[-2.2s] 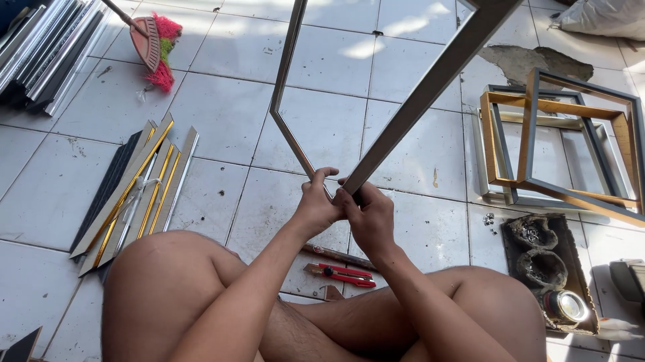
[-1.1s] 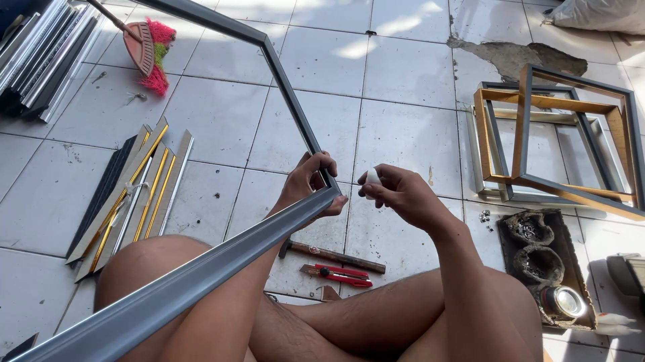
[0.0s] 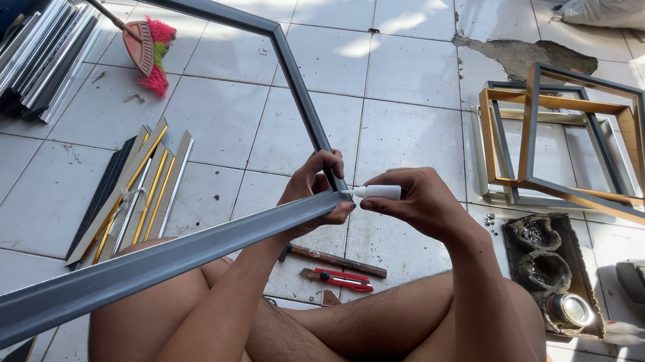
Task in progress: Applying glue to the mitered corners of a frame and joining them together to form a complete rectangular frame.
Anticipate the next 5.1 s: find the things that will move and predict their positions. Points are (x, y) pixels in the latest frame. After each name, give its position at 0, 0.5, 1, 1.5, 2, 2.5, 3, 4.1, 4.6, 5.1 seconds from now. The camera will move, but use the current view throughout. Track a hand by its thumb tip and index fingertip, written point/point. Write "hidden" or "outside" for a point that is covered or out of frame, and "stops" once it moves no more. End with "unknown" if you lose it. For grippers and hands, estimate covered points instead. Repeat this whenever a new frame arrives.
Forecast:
dark gray rectangular picture frame: (171, 136) (170, 136) (170, 136) (169, 136) (167, 136) (167, 136) (160, 142) (182, 127) (196, 120) (298, 124)
small white glue bottle: (379, 192) (379, 191) (379, 192) (379, 191) (382, 193) (381, 193) (398, 175) (400, 196) stops
left hand: (353, 208)/(339, 177) (353, 205)/(339, 176) (355, 206)/(339, 176) (355, 205)/(339, 175) (352, 205)/(337, 174) (351, 203)/(334, 172) (346, 199)/(331, 173) (351, 215)/(344, 183) (349, 224)/(346, 193) (341, 191)/(330, 184)
right hand: (365, 207)/(362, 192) (365, 206)/(362, 191) (365, 205)/(363, 193) (366, 204)/(365, 200) (369, 207)/(370, 203) (367, 205)/(369, 203) (380, 181)/(380, 177) (354, 195)/(342, 189) (351, 195)/(336, 202) (346, 188)/(343, 194)

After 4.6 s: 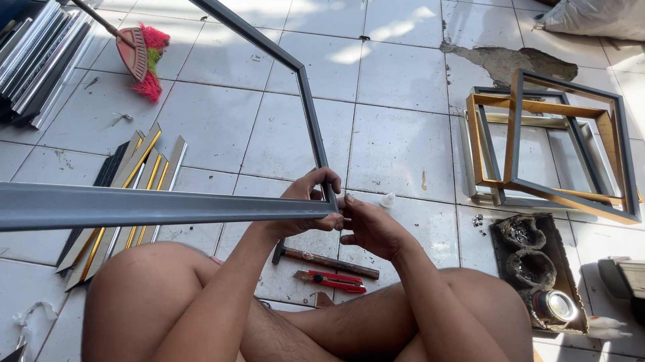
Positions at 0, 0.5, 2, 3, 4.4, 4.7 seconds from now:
dark gray rectangular picture frame: (192, 121) (294, 125) (306, 136) stops
small rectangular plywood piece: hidden hidden hidden hidden (367, 206) (342, 227)
left hand: (344, 224)/(340, 194) (335, 192)/(325, 185) (336, 223)/(336, 219) (339, 227)/(335, 225) (325, 176)/(326, 165) (313, 202)/(323, 186)
right hand: (346, 195)/(330, 203) (340, 189)/(337, 195) outside/(583, 336) outside (397, 206)/(395, 194) (367, 220)/(367, 203)

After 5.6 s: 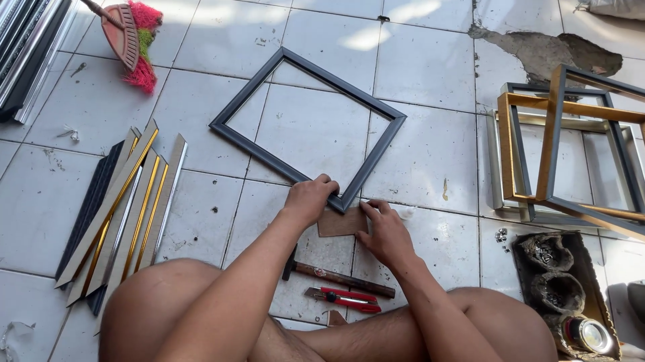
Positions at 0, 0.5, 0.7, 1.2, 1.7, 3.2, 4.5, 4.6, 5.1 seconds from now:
hammer with wooden handle: (338, 278) (338, 278) (338, 278) (338, 278) (338, 278) (338, 278) (316, 252) (319, 251) (385, 210)
left hand: (319, 199)/(334, 190) (322, 205)/(333, 201) (325, 207)/(334, 198) (341, 212)/(344, 198) (340, 213)/(345, 197) (320, 226)/(322, 197) (320, 225)/(321, 199) (318, 225)/(319, 197) (348, 245)/(350, 207)
right hand: (360, 234)/(361, 206) (359, 232)/(361, 203) (364, 231)/(364, 203) (552, 207)/(555, 212) (528, 246)/(528, 244) (344, 203)/(336, 195) (329, 275)/(320, 252) (330, 273)/(325, 253) (383, 234)/(385, 221)

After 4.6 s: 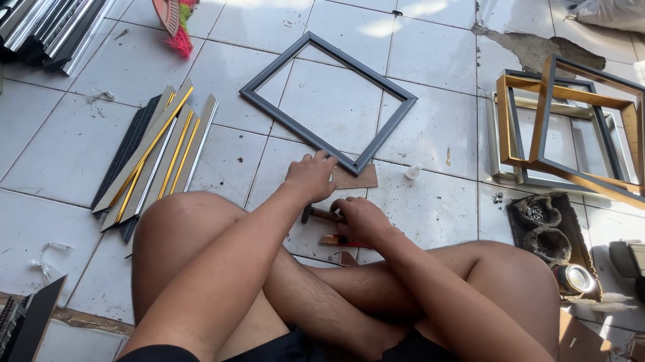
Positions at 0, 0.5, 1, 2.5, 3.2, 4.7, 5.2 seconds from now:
hammer with wooden handle: (329, 216) (390, 182) (384, 169) (371, 177) (378, 179) (383, 220) (383, 220)
left hand: (332, 183)/(333, 161) (360, 198)/(363, 165) (349, 205)/(355, 177) (350, 203)/(355, 176) (351, 202)/(354, 179) (344, 187)/(345, 163) (347, 193)/(341, 162)
right hand: (342, 225)/(337, 209) (390, 193)/(391, 184) (385, 178)/(382, 151) (377, 180)/(373, 154) (381, 188)/(377, 176) (483, 157)/(486, 154) (372, 162)/(369, 153)

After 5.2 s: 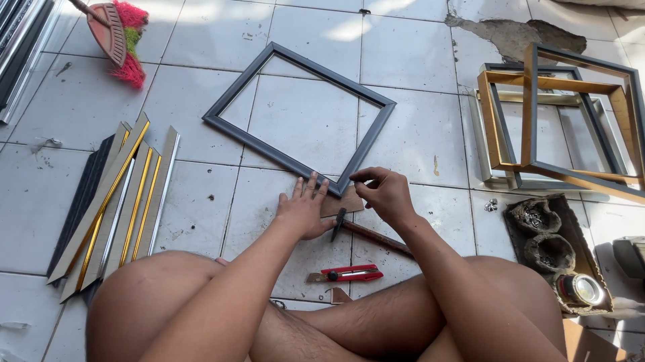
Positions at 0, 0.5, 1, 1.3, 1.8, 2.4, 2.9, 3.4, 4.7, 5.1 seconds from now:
hammer with wooden handle: (377, 237) (377, 237) (377, 237) (376, 230) (382, 198) (369, 190) (368, 189) (358, 194) (356, 200) (361, 195)
left hand: (334, 220)/(325, 184) (335, 227)/(324, 185) (336, 228)/(324, 185) (336, 226)/(326, 185) (332, 221)/(328, 192) (337, 228)/(341, 201) (338, 231)/(341, 202) (334, 235)/(340, 204) stops
right hand: (357, 187)/(353, 176) (346, 189)/(333, 162) (346, 192)/(337, 162) (355, 229)/(354, 211) (379, 211)/(382, 195) (363, 199)/(363, 177) (360, 198)/(358, 176) (356, 197)/(353, 178) (354, 202)/(353, 189) (358, 199)/(360, 196)

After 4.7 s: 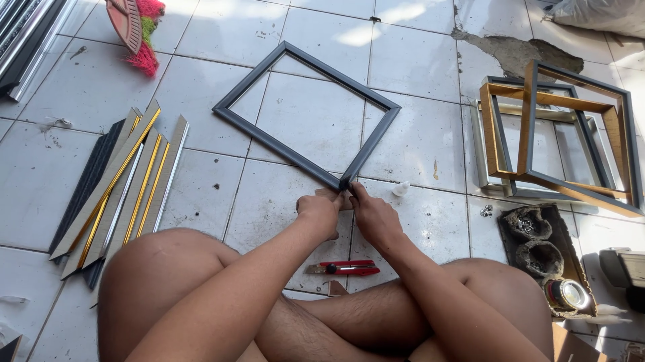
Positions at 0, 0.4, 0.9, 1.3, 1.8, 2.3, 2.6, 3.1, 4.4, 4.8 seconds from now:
dark gray rectangular picture frame: (308, 114) (308, 114) (305, 114) (291, 138) (309, 128) (326, 112) stops
hammer with wooden handle: (356, 193) (360, 189) (366, 235) stops
left hand: (335, 230)/(337, 199) (336, 228)/(338, 199) (306, 183)/(306, 159) (337, 178)/(336, 166) (345, 157)/(330, 154) (311, 185)/(330, 176) (310, 187)/(326, 180) (308, 188)/(325, 183) (323, 211)/(334, 193) (321, 211)/(333, 193)
right hand: (355, 193)/(354, 182) (358, 192)/(360, 190) (342, 236)/(343, 221) (346, 182)/(335, 189) (334, 183)/(323, 189) (347, 192)/(352, 181) (351, 208)/(353, 183) (349, 213)/(352, 182) (488, 217)/(484, 211) (482, 214)/(479, 207)

